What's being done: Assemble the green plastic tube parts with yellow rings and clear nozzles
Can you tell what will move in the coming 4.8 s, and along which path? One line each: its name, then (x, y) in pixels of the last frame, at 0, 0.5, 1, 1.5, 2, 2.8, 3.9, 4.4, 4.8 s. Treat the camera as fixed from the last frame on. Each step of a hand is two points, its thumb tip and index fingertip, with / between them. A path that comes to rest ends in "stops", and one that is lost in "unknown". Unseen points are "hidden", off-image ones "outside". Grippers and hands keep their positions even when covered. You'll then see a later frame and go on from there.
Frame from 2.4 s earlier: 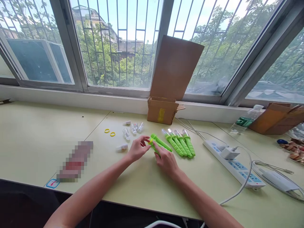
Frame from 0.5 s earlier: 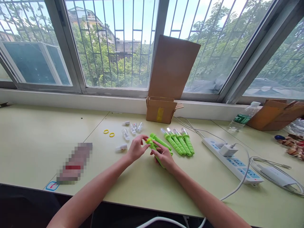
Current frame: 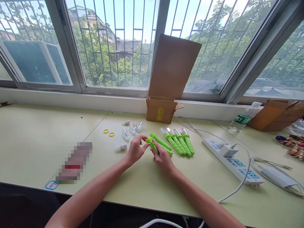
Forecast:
right hand: (152, 150)/(151, 140) (152, 149)/(151, 140) (152, 149)/(150, 141) (150, 152)/(150, 142) (151, 151)/(150, 141) (149, 150)/(152, 150) stops

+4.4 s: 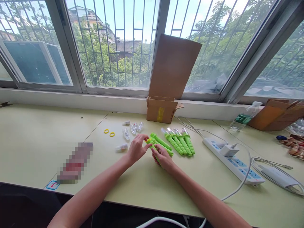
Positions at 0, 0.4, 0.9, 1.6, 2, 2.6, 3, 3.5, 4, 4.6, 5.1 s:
right hand: (152, 149)/(152, 151) (152, 148)/(152, 151) (153, 148)/(152, 153) (153, 148)/(155, 157) (153, 147)/(155, 156) (154, 147)/(155, 155) (152, 150)/(154, 156) (151, 152)/(149, 151) (151, 151)/(150, 154) (152, 151)/(153, 154) (152, 150)/(151, 151)

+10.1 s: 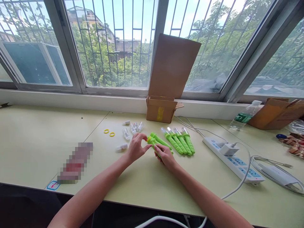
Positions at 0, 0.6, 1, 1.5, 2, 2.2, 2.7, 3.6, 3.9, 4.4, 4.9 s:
right hand: (154, 146)/(157, 154) (151, 151)/(151, 150) (152, 149)/(151, 151) (152, 149)/(156, 156) (153, 148)/(155, 154) (154, 148)/(154, 149) (153, 148)/(153, 151) (154, 147)/(156, 155) (153, 149)/(154, 152) (152, 149)/(152, 147) (153, 148)/(152, 149)

